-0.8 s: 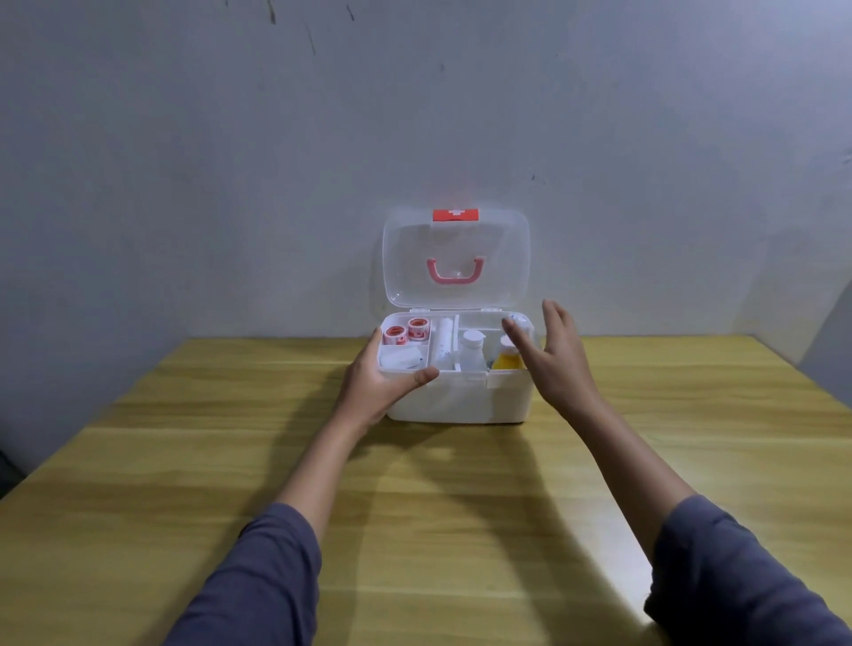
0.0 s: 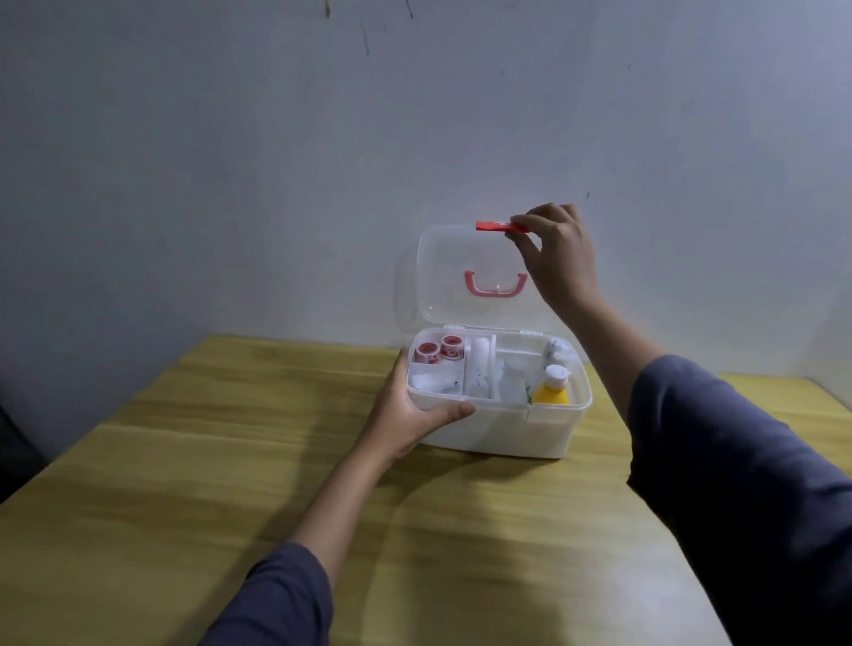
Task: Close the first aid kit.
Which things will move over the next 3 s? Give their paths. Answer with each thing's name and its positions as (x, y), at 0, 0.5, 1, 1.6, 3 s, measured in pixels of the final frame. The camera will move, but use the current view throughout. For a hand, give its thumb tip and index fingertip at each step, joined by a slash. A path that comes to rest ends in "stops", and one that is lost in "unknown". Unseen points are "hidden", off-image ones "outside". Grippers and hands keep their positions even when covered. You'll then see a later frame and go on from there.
translucent white first aid kit with red latch and handle: (495, 384) (498, 392) (503, 391) (499, 389) (511, 356)
left hand: (476, 408)/(437, 347) (484, 410)/(438, 360) (475, 422)/(436, 364) (470, 419)/(433, 364) (483, 356)/(422, 319)
right hand: (511, 227)/(515, 216) (520, 361)/(519, 346) (520, 435)/(522, 398) (487, 403)/(505, 348) (549, 346)/(588, 312)

